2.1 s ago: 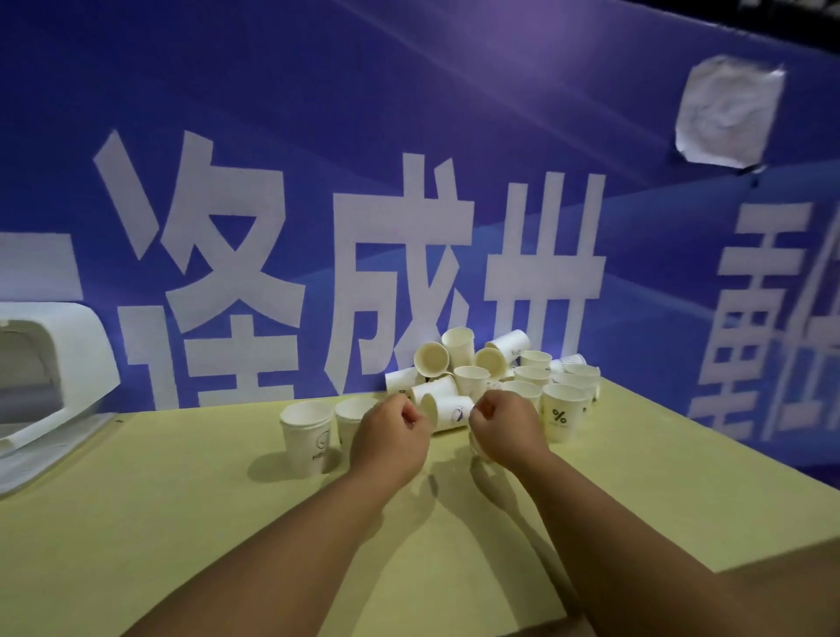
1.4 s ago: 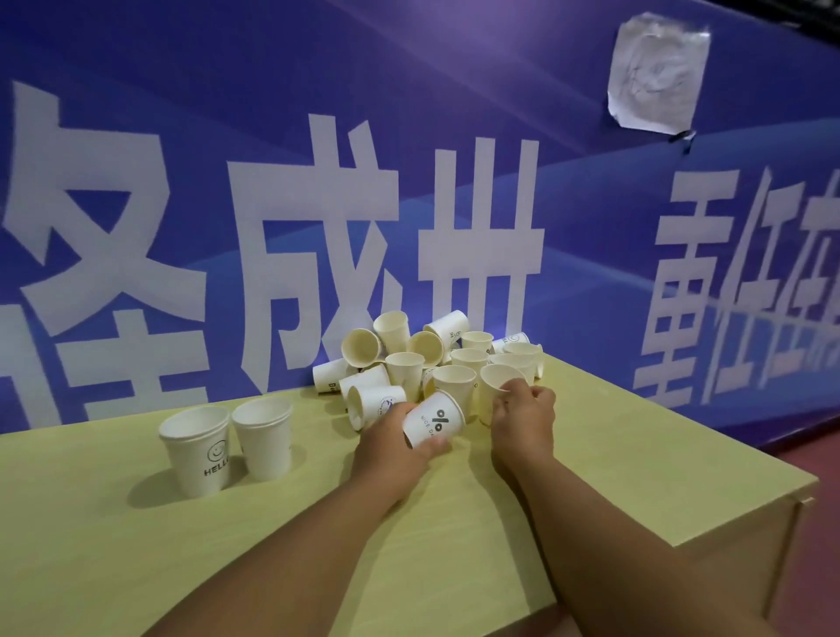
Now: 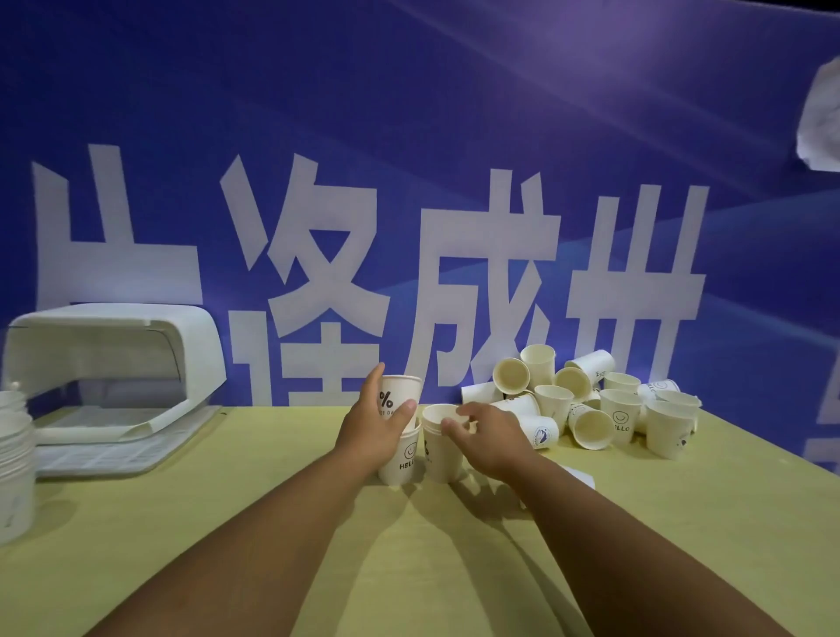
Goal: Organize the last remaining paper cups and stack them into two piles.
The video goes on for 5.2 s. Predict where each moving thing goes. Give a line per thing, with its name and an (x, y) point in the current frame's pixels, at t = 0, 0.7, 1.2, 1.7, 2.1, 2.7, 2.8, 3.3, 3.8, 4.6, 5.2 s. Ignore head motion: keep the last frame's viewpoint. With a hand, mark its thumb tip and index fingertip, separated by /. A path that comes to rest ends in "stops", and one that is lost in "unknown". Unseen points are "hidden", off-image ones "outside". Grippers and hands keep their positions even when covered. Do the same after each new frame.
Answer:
paper cup with smiley: (577, 478) (577, 478) (611, 456) (626, 434) (570, 399) (453, 382) (449, 384) (439, 412) hidden hidden hidden
paper cup with blue logo: (538, 432) (538, 432) (538, 432) (538, 435) (488, 382) (388, 393) (389, 398) (396, 417) hidden hidden hidden
paper cup with percent sign: (518, 407) (518, 407) (518, 407) (518, 407) (518, 407) (518, 407) (518, 407) (518, 407) (518, 407) (537, 430) (555, 450)
left hand: (409, 398)/(379, 363) (417, 397)/(408, 403) (527, 464)/(536, 450) (528, 446)/(527, 427) (463, 378)/(456, 372) (377, 380)/(373, 390) (379, 389)/(376, 396) (393, 412)/(378, 404) (462, 445)/(455, 451) (540, 455)/(521, 397) (549, 469)/(530, 425)
right hand: (444, 416)/(457, 409) (490, 446)/(516, 423) (565, 481)/(592, 443) (582, 451)/(610, 431) (526, 420)/(550, 396) (432, 407)/(459, 387) (431, 407)/(458, 389) (432, 406)/(454, 395) (553, 443)/(549, 445) (564, 445)/(566, 423) (612, 441)/(611, 429)

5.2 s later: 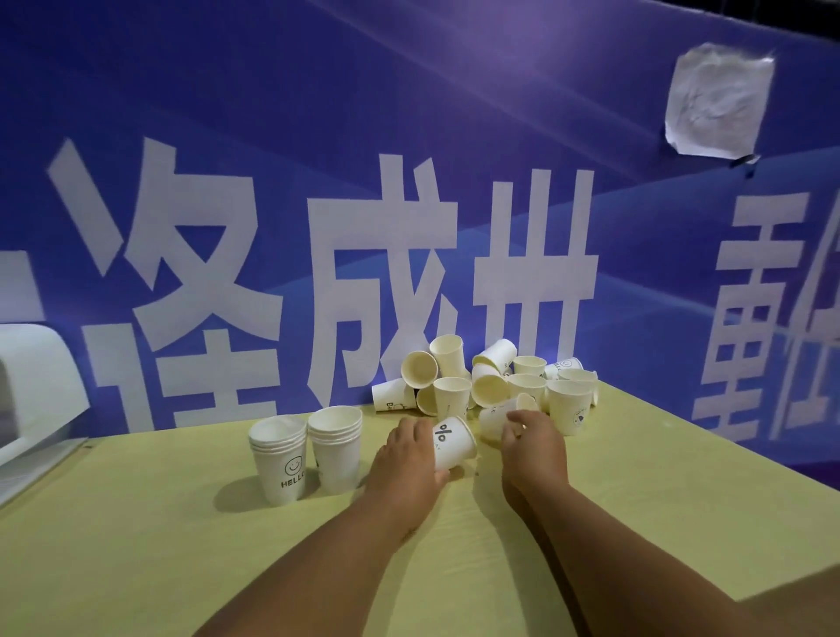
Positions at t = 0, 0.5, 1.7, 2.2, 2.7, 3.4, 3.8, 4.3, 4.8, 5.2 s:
paper cup with percent sign: (453, 443) (304, 369) (273, 425) hidden hidden hidden hidden hidden hidden hidden
paper cup with smiley: (505, 416) (398, 378) (337, 421) hidden hidden hidden hidden hidden hidden hidden
white paper cup: (451, 397) (451, 397) (451, 397) (451, 397) (451, 397) (435, 390) (401, 368) (261, 370) (286, 416) hidden
paper cup with smiley: (490, 386) (490, 386) (490, 386) (490, 386) (490, 386) (494, 394) (479, 377) (334, 367) (309, 410) hidden
left hand: (448, 463)/(430, 419) (322, 391)/(276, 326) (285, 408)/(249, 404) (426, 470)/(419, 452) (467, 446)/(457, 393) (446, 434)/(450, 400) (404, 381)/(397, 384) (259, 366)/(247, 363) (267, 393)/(238, 380) (275, 404)/(259, 404)
right hand: (509, 427)/(509, 414) (423, 376)/(421, 370) (348, 406)/(361, 395) (489, 459)/(497, 449) (490, 444)/(501, 410) (487, 434)/(504, 396) (466, 398)/(487, 366) (342, 361)/(373, 362) (325, 386)/(363, 364) (345, 398)/(364, 394)

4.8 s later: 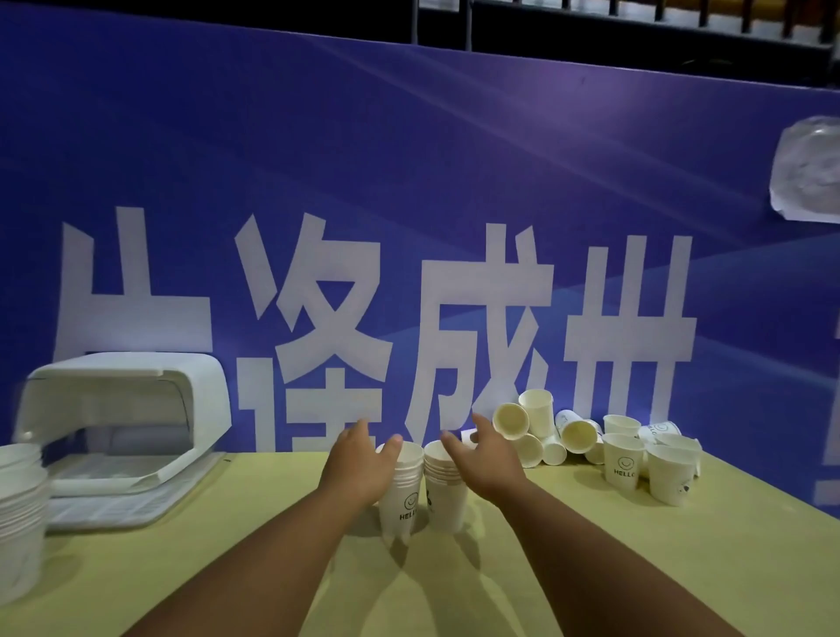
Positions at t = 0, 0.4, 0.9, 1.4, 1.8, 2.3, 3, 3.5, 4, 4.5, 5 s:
white paper cup: (511, 420) (511, 420) (511, 420) (511, 420) (513, 422) (520, 416) (396, 423) (402, 451) hidden hidden hidden
paper cup with smiley: (623, 461) (623, 461) (623, 461) (623, 461) (621, 452) (626, 439) (459, 421) (443, 450) hidden hidden hidden
left hand: (395, 432)/(366, 417) (403, 443)/(389, 441) (524, 528)/(528, 535) (538, 494)/(529, 460) (533, 480)/(518, 441) (543, 473)/(538, 426) (389, 440)/(392, 423) (401, 498)/(403, 443) (477, 487)/(471, 497) (540, 518)/(527, 490) (534, 474)/(504, 430)
right hand: (443, 431)/(472, 413) (461, 443)/(473, 441) (608, 519)/(608, 523) (596, 488)/(603, 467) (599, 476)/(606, 456) (595, 476)/(607, 450) (466, 450)/(460, 432) (445, 477)/(442, 443) (547, 491)/(546, 492) (627, 528)/(633, 494) (627, 502)/(653, 464)

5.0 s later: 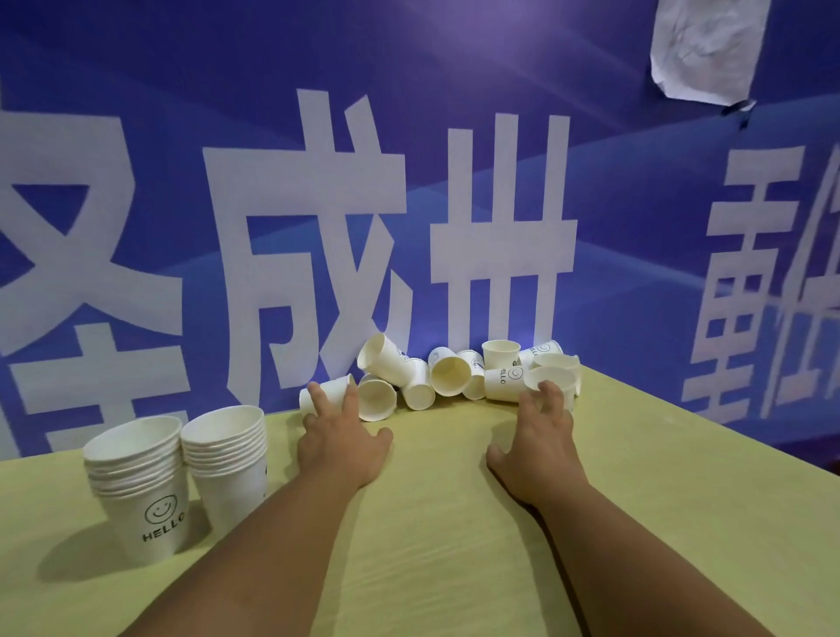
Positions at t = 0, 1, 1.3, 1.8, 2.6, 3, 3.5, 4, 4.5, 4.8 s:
paper cup with cartoon drawing: (449, 372) (449, 372) (449, 372) (449, 372) (449, 372) (449, 372) (449, 372) (448, 369) (428, 396) (385, 372)
paper cup with black lettering: (327, 397) (319, 358) (179, 330) (122, 397) hidden hidden hidden hidden hidden hidden
paper cup with blue logo: (549, 386) (447, 345) (284, 327) (184, 409) hidden hidden hidden hidden hidden hidden
white paper cup: (375, 398) (375, 398) (375, 398) (375, 398) (375, 398) (375, 398) (375, 398) (370, 398) (363, 411) (312, 369)
left hand: (386, 426)/(348, 377) (326, 383)/(292, 356) (159, 332)/(126, 341) (87, 388)/(65, 401) (108, 414)/(94, 423) (357, 519)/(343, 495) (383, 444)/(360, 407) (374, 428)/(353, 390) (358, 440)/(344, 404) (300, 366)/(286, 382)
right hand: (491, 442)/(522, 391) (420, 419)/(430, 366) (292, 370)/(294, 355) (208, 403)/(225, 388) (269, 420)/(302, 400) (414, 480)/(431, 455) (411, 423)/(427, 382) (404, 414)/(430, 373) (446, 381)/(433, 371) (406, 364)/(408, 349)

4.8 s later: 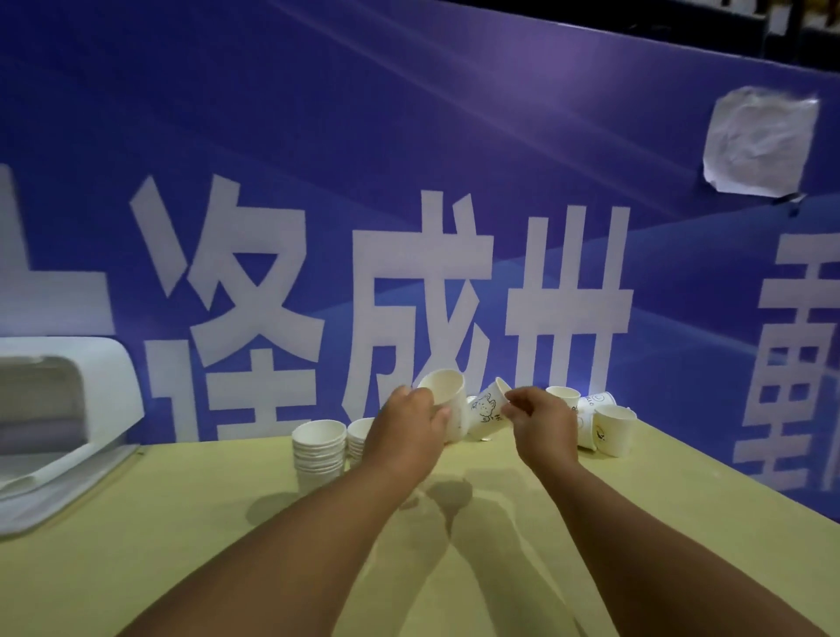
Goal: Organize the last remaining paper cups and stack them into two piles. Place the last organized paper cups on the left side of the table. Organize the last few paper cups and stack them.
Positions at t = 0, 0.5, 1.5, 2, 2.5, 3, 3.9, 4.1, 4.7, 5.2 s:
stack of paper cups with smiley base: (319, 454) (319, 454) (323, 471) (155, 516) outside outside outside outside hidden hidden
stack of paper cups with percent base: (361, 440) (361, 440) (368, 467) (221, 502) outside outside outside hidden hidden hidden
paper cup with cartoon drawing: (487, 408) (371, 401) (368, 427) hidden hidden hidden hidden hidden hidden hidden
white paper cup: (445, 402) (312, 401) (323, 432) hidden hidden hidden hidden hidden hidden hidden
paper cup with blue logo: (465, 402) (465, 402) (465, 402) (465, 402) (465, 402) (465, 402) (465, 402) (465, 402) (465, 402) (441, 432)
left hand: (442, 400)/(429, 410) (298, 386)/(291, 402) (340, 472)/(307, 425) (190, 516)/(142, 466) outside outside (185, 567)/(170, 591) (311, 537)/(301, 547) (437, 475)/(447, 437) (444, 455)/(450, 433)
right hand: (505, 405)/(506, 393) (392, 399)/(389, 396) (355, 432)/(382, 412) (195, 533)/(217, 484) outside outside (312, 536)/(311, 545) (411, 514)/(416, 515) (450, 471)/(486, 419) (455, 445)/(475, 419)

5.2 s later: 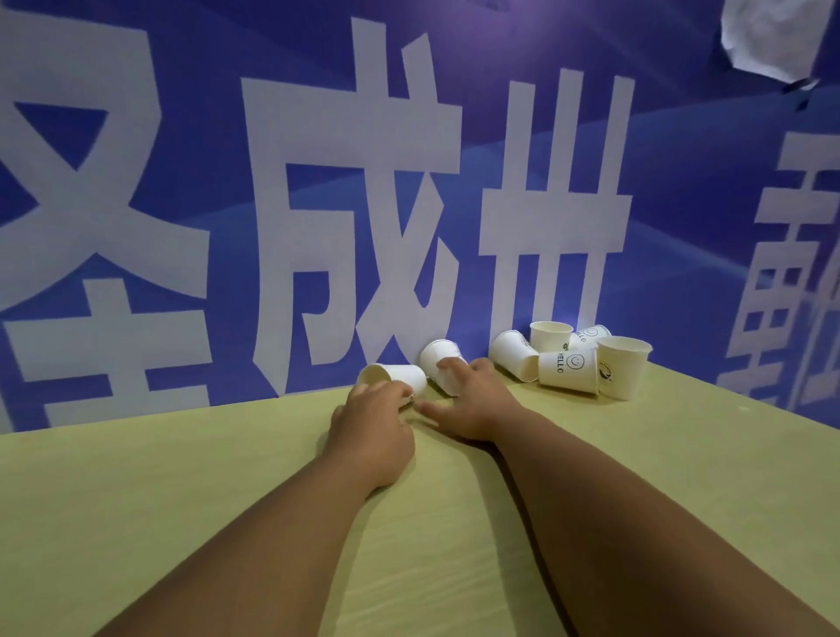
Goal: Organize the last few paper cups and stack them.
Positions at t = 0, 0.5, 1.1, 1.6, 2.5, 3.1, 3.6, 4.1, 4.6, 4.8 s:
paper cup with blue logo: (394, 381) (390, 393) (386, 382) (373, 376) (387, 385) stops
paper cup with blue logo: (444, 365) (440, 364) (433, 363) (432, 381) stops
paper cup with smiley: (568, 369) (568, 369) (568, 369) (568, 369) (568, 369) (579, 374) (554, 375) (379, 330) (354, 330) (351, 317)
paper cup with blue logo: (622, 366) (622, 366) (622, 366) (622, 366) (627, 367) (621, 363) (612, 357) (534, 311) (439, 328) (430, 337)
left hand: (401, 416)/(408, 384) (374, 368)/(358, 344) (404, 403)/(345, 350) (396, 396)/(340, 355) (581, 426)/(563, 368) (601, 398)/(569, 342) (573, 396)/(533, 350) (414, 355)/(342, 290) (385, 351)/(316, 303) (379, 340)/(310, 293)
right hand: (415, 401)/(441, 364) (441, 378)/(448, 366) (429, 394)/(445, 365) (430, 419)/(457, 360) (612, 402)/(660, 329) (636, 377)/(631, 370) (634, 360)/(628, 364) (554, 308)/(550, 317) (442, 337)/(451, 334) (425, 344)/(445, 323)

